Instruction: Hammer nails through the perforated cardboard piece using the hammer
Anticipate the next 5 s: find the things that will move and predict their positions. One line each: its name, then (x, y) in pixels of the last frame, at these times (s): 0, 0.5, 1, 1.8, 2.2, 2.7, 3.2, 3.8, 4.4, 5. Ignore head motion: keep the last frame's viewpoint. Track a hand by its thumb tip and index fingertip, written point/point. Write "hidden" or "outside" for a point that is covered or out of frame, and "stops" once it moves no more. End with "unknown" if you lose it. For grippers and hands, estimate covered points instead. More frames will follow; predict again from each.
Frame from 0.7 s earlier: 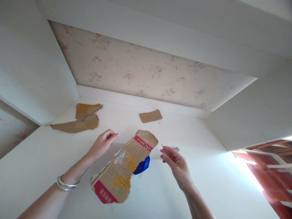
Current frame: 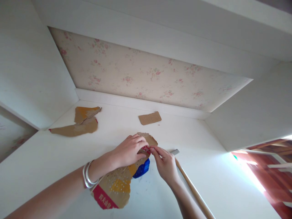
perforated cardboard piece with red stripes: (122, 172) (123, 172) (125, 170) (123, 171) (126, 174) stops
left hand: (147, 155)/(149, 150) (148, 156)/(150, 150) (147, 156)/(148, 151) (133, 142)/(133, 134) (133, 144)/(132, 135) (132, 146)/(132, 136) (143, 148)/(150, 147) (146, 148)/(151, 144) (148, 146)/(148, 149) (148, 147)/(148, 149)
right hand: (153, 149)/(148, 149) (152, 148)/(147, 148) (152, 148)/(146, 148) (155, 148)/(150, 151) (155, 147)/(150, 151) (152, 147)/(148, 151) (152, 148)/(146, 149) (151, 148)/(145, 149) (151, 150)/(147, 147) (184, 166)/(179, 165)

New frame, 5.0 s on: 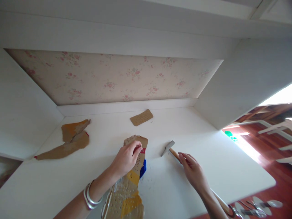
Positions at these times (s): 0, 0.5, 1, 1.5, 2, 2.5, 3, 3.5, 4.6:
hammer with wooden handle: (181, 160) (181, 160) (176, 155) (159, 158) (159, 159) (160, 159) (164, 155) (163, 154) (160, 160)
right hand: (180, 156)/(177, 156) (180, 158)/(179, 155) (177, 153)/(173, 162) (159, 159)/(154, 162) (160, 161)/(155, 164) (161, 161)/(157, 167) (162, 153)/(158, 160) (161, 154)/(157, 163) (158, 161)/(153, 166)

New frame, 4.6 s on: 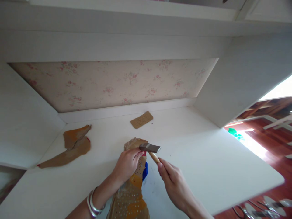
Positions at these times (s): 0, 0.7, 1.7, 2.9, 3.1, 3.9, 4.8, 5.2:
hammer with wooden handle: (158, 162) (159, 162) (158, 161) (157, 154) (156, 157) (170, 151) (184, 167) (184, 167)
left hand: (143, 152)/(146, 154) (143, 152)/(146, 156) (144, 154)/(145, 156) (146, 159)/(143, 142) (146, 159)/(143, 141) (145, 158)/(142, 143) (148, 164)/(143, 144) (138, 145)/(141, 144)
right hand: (159, 163)/(155, 169) (160, 164)/(155, 168) (160, 162)/(159, 171) (158, 155)/(158, 164) (158, 157)/(159, 167) (172, 152)/(170, 154) (150, 151)/(147, 150) (156, 144)/(151, 142)

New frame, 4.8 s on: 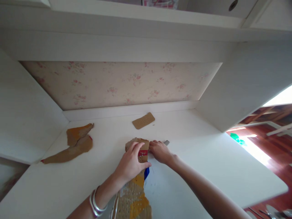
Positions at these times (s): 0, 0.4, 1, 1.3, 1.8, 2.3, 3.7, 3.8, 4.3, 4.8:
perforated cardboard piece with red stripes: (132, 184) (133, 184) (134, 186) (134, 186) (134, 186) (134, 187) (136, 182) (137, 182) (138, 180) (138, 180)
small metal nail: hidden hidden (156, 151) (148, 154) (149, 156) (147, 154) (145, 150) stops
left hand: (149, 164)/(144, 144) (139, 145)/(142, 144) (128, 144)/(131, 143) (122, 149)/(122, 148) (124, 146)/(125, 146) (127, 152)/(127, 150) (132, 153)/(127, 144) (131, 153)/(127, 144) (131, 154)/(131, 147) (133, 154)/(137, 153)
right hand: (150, 152)/(147, 151) (157, 145)/(152, 143) (158, 150)/(155, 149) (150, 152)/(148, 152) (156, 152)/(153, 155) (152, 154)/(149, 155) (149, 150)/(146, 152) (149, 149)/(146, 151) stops

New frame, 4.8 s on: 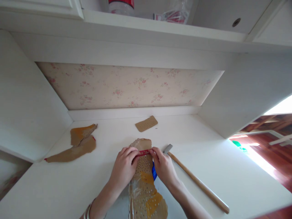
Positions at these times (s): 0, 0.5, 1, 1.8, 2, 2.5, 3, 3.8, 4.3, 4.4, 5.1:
hammer with wooden handle: (190, 174) (190, 174) (190, 174) (190, 174) (190, 174) (190, 174) (190, 174) (187, 171) (180, 162) (178, 159) (170, 168)
left hand: (138, 156)/(142, 155) (137, 156)/(141, 156) (137, 156)/(141, 156) (151, 152)/(155, 153) (150, 152)/(153, 154) (148, 147)/(152, 144) (150, 151)/(154, 148) (150, 151)/(151, 149) (150, 151)/(152, 150) (150, 151)/(152, 151) (151, 152)/(153, 156)
right hand: (153, 151)/(149, 152) (153, 151)/(150, 152) (152, 152)/(148, 153) (151, 155)/(146, 155) (154, 156)/(150, 154) (165, 155)/(162, 153) (187, 167)/(184, 165) (184, 170)/(183, 169) (182, 165)/(179, 171) (184, 164)/(178, 176) (175, 175)/(171, 181)

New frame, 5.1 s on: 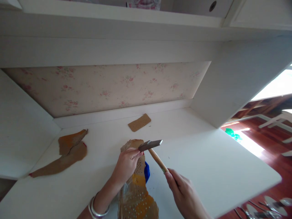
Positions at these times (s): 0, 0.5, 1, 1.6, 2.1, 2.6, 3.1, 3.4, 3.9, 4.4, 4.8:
hammer with wooden handle: (162, 167) (160, 165) (160, 166) (162, 164) (158, 163) (158, 162) (157, 161) (156, 160) (155, 158) (157, 160) (157, 160)
left hand: (142, 153)/(145, 156) (142, 153)/(146, 157) (142, 153)/(145, 158) (142, 153)/(143, 156) (142, 154)/(144, 143) (143, 155)/(145, 143) (145, 160)/(142, 141) (145, 159)/(140, 139) stops
right hand: (166, 173)/(164, 180) (166, 173)/(163, 178) (167, 174)/(163, 176) (169, 171)/(165, 171) (169, 172)/(165, 170) (170, 169)/(166, 166) (169, 166)/(166, 165) (169, 164)/(166, 167) (168, 164)/(167, 168) (169, 165)/(166, 167) (167, 165)/(166, 170)

